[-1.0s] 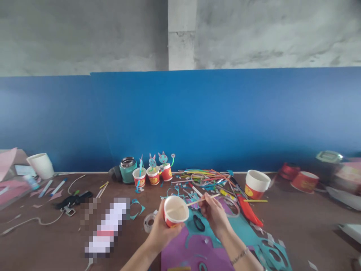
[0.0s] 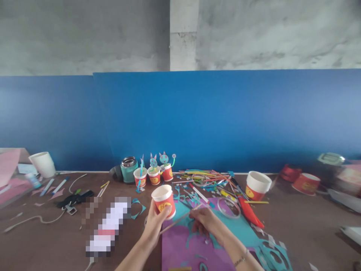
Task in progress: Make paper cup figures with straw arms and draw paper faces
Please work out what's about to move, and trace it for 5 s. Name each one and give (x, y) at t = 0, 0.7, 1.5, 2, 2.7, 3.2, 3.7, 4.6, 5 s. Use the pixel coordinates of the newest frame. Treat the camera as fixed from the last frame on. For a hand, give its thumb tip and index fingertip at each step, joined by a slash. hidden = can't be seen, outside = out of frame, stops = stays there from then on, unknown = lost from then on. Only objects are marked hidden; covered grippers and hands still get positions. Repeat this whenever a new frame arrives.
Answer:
red and white paper cup: (164, 202) (168, 208) (164, 204) (169, 206) (175, 206) (168, 202) stops
thin wooden stick: (180, 219) (185, 216) (222, 235) (201, 237) (203, 242) (181, 231) (189, 240) stops
left hand: (170, 204)/(166, 194) (170, 205)/(170, 203) (170, 202)/(166, 195) (175, 207)/(170, 199) (181, 214)/(175, 201) (175, 210)/(168, 195) stops
right hand: (189, 209)/(190, 219) (209, 219)/(200, 208) (198, 209)/(192, 212) (192, 223)/(188, 225) (188, 220)/(184, 218) (179, 220)/(174, 237) (182, 224)/(175, 239) (183, 224)/(176, 239) (181, 220)/(179, 234)

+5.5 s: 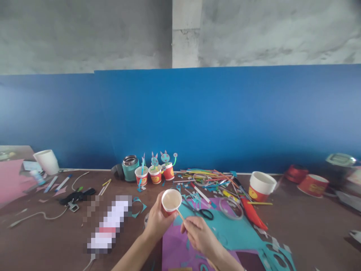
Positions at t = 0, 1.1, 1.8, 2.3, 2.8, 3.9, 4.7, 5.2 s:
red and white paper cup: (171, 203) (172, 205) (157, 196) (168, 202) (172, 206) (175, 210) (177, 214) (179, 215)
thin wooden stick: (183, 220) (184, 218) (201, 234) (189, 252) stops
black-handled scissors: (200, 213) (200, 213) (200, 213) (200, 219) (205, 214) (199, 214) (203, 229) (201, 234)
left hand: (174, 211)/(170, 193) (174, 213)/(173, 198) (162, 199)/(152, 190) (173, 209)/(169, 194) (174, 214)/(171, 196) (174, 221)/(175, 199) (176, 224)/(179, 201) (179, 224)/(182, 204)
right hand: (180, 218)/(182, 233) (181, 221)/(185, 235) (190, 227)/(190, 243) (210, 222)/(197, 213) (202, 203)/(195, 194) (195, 203)/(186, 200) (190, 215)/(182, 208) (193, 218)/(183, 209)

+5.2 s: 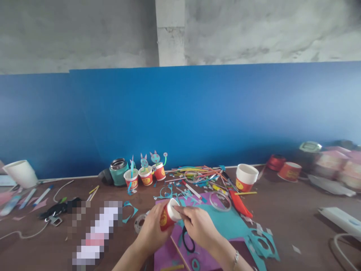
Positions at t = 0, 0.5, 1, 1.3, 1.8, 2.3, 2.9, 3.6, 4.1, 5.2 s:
red and white paper cup: (170, 214) (171, 215) (173, 216) (176, 214) (172, 208) (173, 211) (170, 208) (166, 205) (162, 203) (168, 211)
black-handled scissors: (187, 232) (188, 235) (187, 232) (188, 226) (188, 229) (193, 214) (193, 223) (189, 218) (190, 228) (185, 219)
left hand: (170, 223)/(172, 202) (171, 226)/(173, 202) (172, 226)/(176, 205) (173, 224)/(177, 203) (170, 217)/(168, 199) (170, 218)/(170, 204) (160, 203)/(162, 196) (166, 207)/(165, 210) (157, 198)/(159, 211) (178, 228)/(173, 203)
right hand: (184, 215)/(174, 208) (187, 217)/(178, 219) (186, 216)/(182, 221) (179, 210)/(172, 212) (184, 212)/(175, 208) (189, 205)/(183, 196) (188, 207)/(181, 199) (187, 210)/(180, 202) (183, 212)/(177, 204) (173, 220)/(172, 208)

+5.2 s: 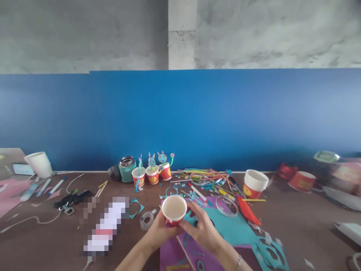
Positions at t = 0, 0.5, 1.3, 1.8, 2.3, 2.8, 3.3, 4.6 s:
red and white paper cup: (174, 211) (168, 205) (170, 205) (174, 208) (177, 215) (177, 221) (173, 212) (181, 215)
black-handled scissors: (192, 220) (199, 224) (193, 219) (190, 218) (191, 219) (192, 222) (197, 213) (213, 221)
left hand: (185, 228)/(179, 203) (172, 207)/(171, 201) (163, 214)/(167, 194) (165, 215)/(172, 197) (169, 221)/(178, 205) (169, 227)/(179, 212) (165, 218)/(173, 201) (178, 223)/(179, 204)
right hand: (180, 220)/(179, 208) (205, 224)/(195, 209) (191, 215)/(180, 207) (196, 219)/(181, 206) (197, 219)/(188, 202) (198, 221)/(183, 204) (201, 214)/(191, 200) (189, 211)/(192, 218)

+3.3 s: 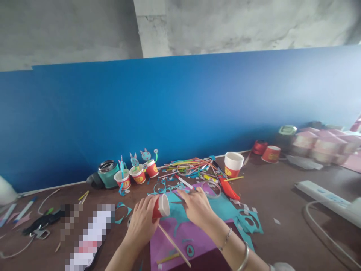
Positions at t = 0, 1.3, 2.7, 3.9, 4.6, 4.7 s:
red and white paper cup: (161, 207) (168, 209) (174, 215) (169, 206) (153, 197) (154, 194)
black-handled scissors: (183, 203) (198, 207) (198, 207) (198, 207) (188, 205) (187, 205)
left hand: (154, 215)/(159, 197) (166, 217)/(165, 198) (174, 223)/(172, 204) (170, 214)/(161, 198) (149, 191)/(158, 195) (150, 187)/(159, 191)
right hand: (187, 203)/(177, 191) (175, 203)/(179, 209) (173, 204)/(178, 208) (178, 199)/(175, 202) (197, 212)/(181, 190) (191, 208)/(180, 185)

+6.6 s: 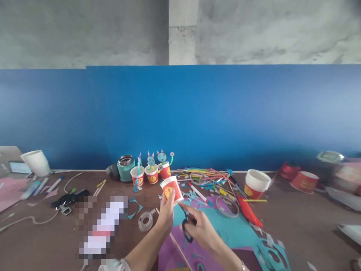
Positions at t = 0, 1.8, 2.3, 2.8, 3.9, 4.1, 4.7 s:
red and white paper cup: (171, 191) (162, 188) (175, 193) (178, 196) (190, 200) (189, 202) (178, 197)
left hand: (175, 191)/(174, 188) (164, 186)/(167, 184) (182, 201)/(173, 184) (187, 207)/(182, 193) (178, 196)/(181, 198) (178, 196)/(179, 200) (185, 203)/(174, 184)
right hand: (185, 225)/(178, 205) (189, 225)/(183, 206) (195, 224)/(193, 213) (195, 216)/(191, 205) (195, 209)/(194, 192) (193, 213)/(191, 194) (190, 215)/(189, 198)

